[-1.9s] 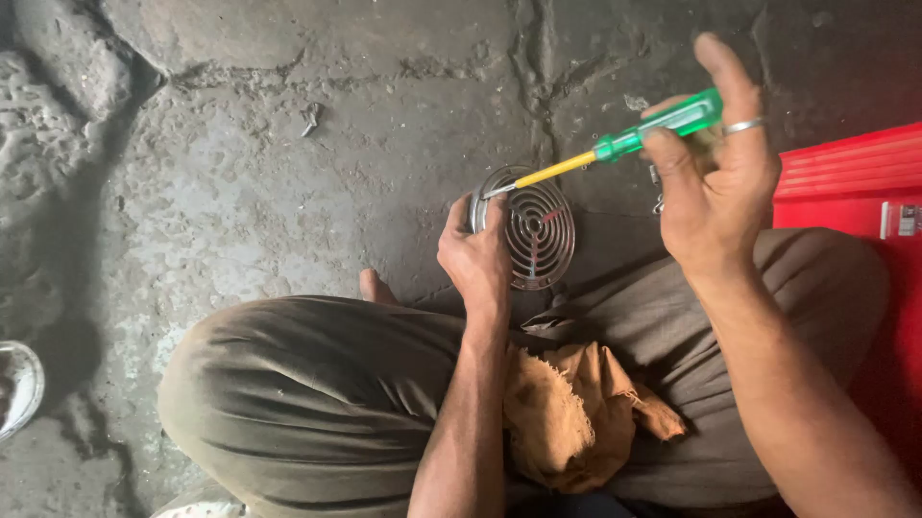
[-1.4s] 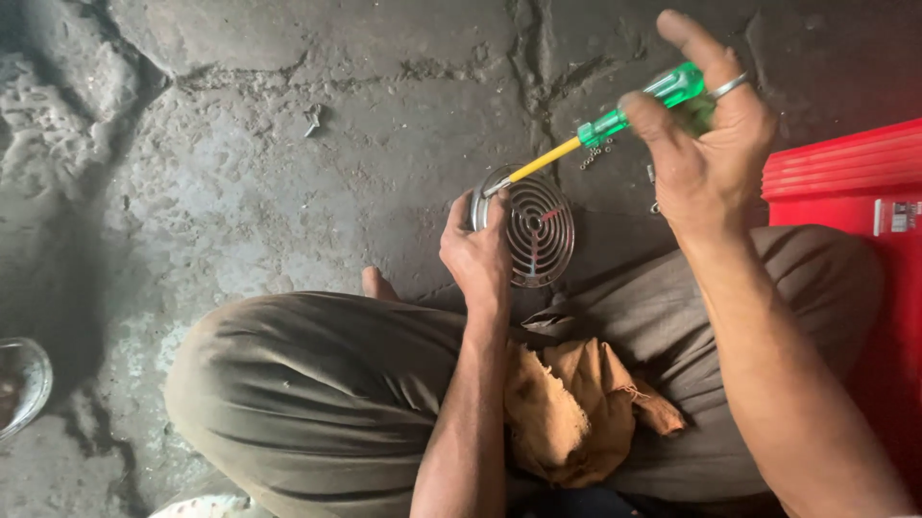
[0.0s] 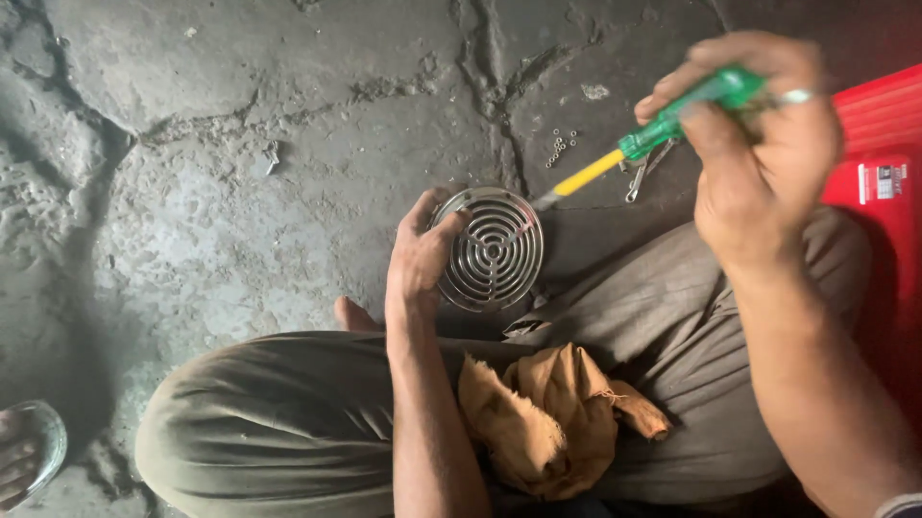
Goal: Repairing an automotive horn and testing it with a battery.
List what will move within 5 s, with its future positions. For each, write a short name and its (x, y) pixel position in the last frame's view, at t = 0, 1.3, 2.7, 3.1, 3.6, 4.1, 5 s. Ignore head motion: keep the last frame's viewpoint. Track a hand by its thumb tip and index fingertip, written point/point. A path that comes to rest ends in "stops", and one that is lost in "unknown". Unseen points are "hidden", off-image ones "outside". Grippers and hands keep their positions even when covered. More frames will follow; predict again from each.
green and yellow screwdriver: (641, 141) (557, 153) (622, 142) (598, 153) (623, 138) (649, 185) (667, 132)
left hand: (463, 215)/(466, 191) (461, 210)/(463, 187) (471, 210)/(471, 186) (471, 208)/(471, 183) (469, 207)/(470, 183) (467, 203)/(469, 185) (479, 199)/(464, 185)
right hand: (671, 109)/(688, 75) (584, 142)/(620, 84) (659, 119)/(708, 61) (615, 141)/(659, 93) (661, 121)/(708, 60) (687, 174)/(725, 129) (682, 79)/(662, 5)

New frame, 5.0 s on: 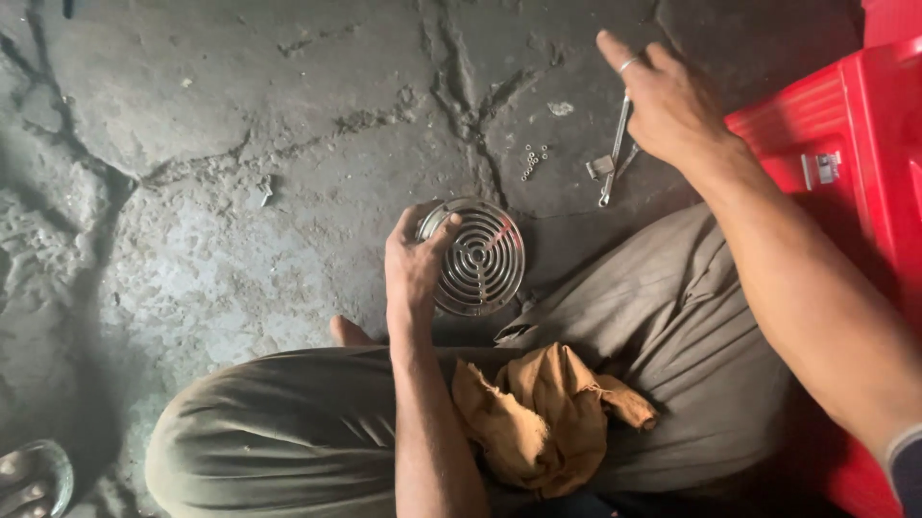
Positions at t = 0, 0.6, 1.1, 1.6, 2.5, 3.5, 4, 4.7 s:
round black horn with chrome grille: (473, 256) (480, 255) (446, 245) (439, 251) (427, 262) (472, 257) stops
green and yellow screwdriver: (626, 145) (634, 123) stops
left hand: (457, 217)/(444, 206) (474, 221)/(455, 200) (465, 229)/(436, 190) (518, 228)/(445, 189) (452, 239)/(408, 197) (436, 219)/(452, 207) (436, 219)/(455, 210) (413, 204)/(440, 216)
right hand: (636, 92)/(608, 28) (497, 238)/(493, 219) (482, 230)/(489, 211) (515, 226)/(503, 209) (544, 164)/(543, 149) stops

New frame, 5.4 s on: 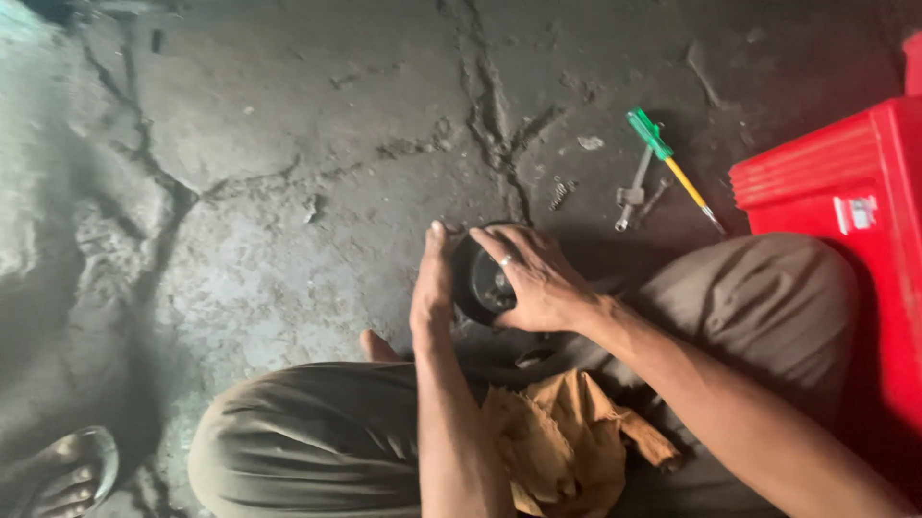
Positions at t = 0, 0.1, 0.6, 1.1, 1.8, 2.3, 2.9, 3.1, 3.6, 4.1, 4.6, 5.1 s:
round black horn with chrome grille: (493, 275) (491, 274) (491, 271) (491, 275) (490, 272) (514, 268) stops
left hand: (433, 225)/(459, 226) (436, 225)/(462, 233) (444, 236)/(456, 238) (444, 243)/(458, 246) (448, 237)/(460, 242) (473, 250)/(481, 240) stops
right hand: (495, 324)/(476, 228) (490, 320)/(482, 230) (488, 315)/(487, 232) (490, 317)/(484, 236) (491, 314)/(484, 234) (586, 174)/(582, 164) (579, 186)/(583, 179) (580, 190)/(586, 181) (580, 198)/(588, 187) (582, 196)/(588, 191) (591, 181)/(590, 176) (584, 189)/(587, 183)

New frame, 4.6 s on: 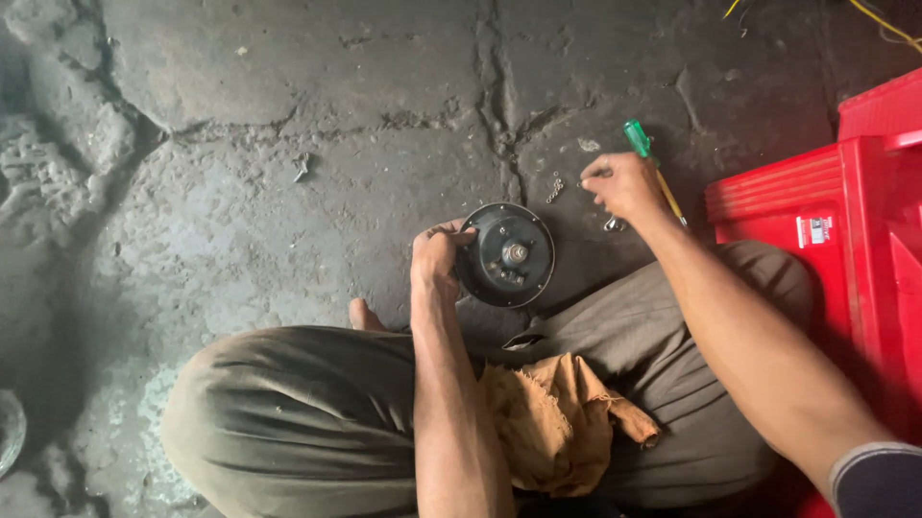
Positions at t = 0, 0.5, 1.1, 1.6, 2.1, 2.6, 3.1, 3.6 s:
small metal nut: (581, 183) (578, 185) (500, 208) (473, 222) (472, 222) (471, 221) (472, 220) (475, 213)
right hand: (588, 178)/(587, 174) (578, 186)/(581, 181) (505, 204)/(506, 202) (478, 225)/(477, 219) (478, 222)/(477, 214) (473, 221)/(473, 212) (474, 220)/(478, 208) (481, 211)/(479, 200)

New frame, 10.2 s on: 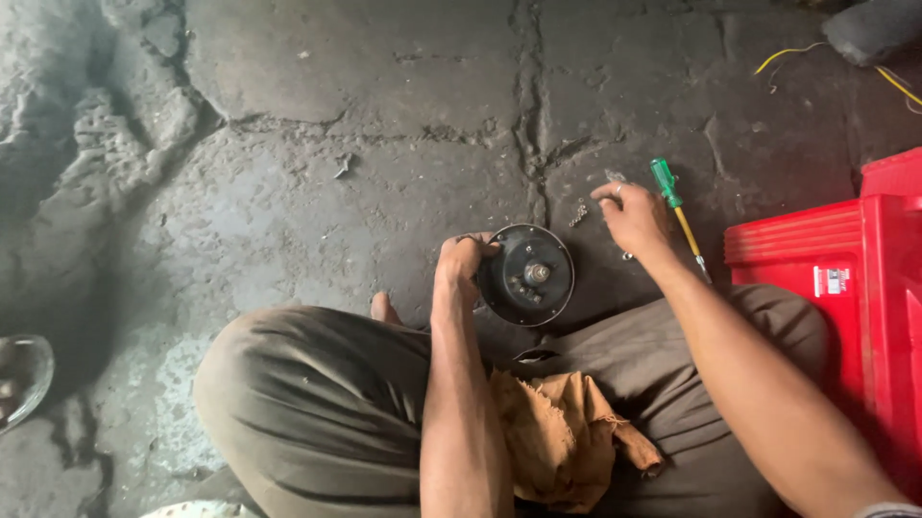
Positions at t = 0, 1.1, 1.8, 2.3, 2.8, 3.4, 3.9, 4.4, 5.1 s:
round black horn with chrome grille: (526, 275) (530, 299) (533, 290) stops
small metal nut: hidden hidden hidden hidden hidden hidden (580, 227) (538, 245) (533, 240)
left hand: (495, 246)/(502, 240) (530, 251)/(529, 250) (516, 244)/(513, 238) stops
right hand: (601, 201)/(592, 194) (598, 199)/(605, 195) (588, 210)/(589, 205) (589, 216)/(588, 207) (588, 220)/(583, 210) (584, 221)/(583, 210) (587, 220)/(589, 215) (549, 244)/(545, 239) (535, 240)/(537, 233)

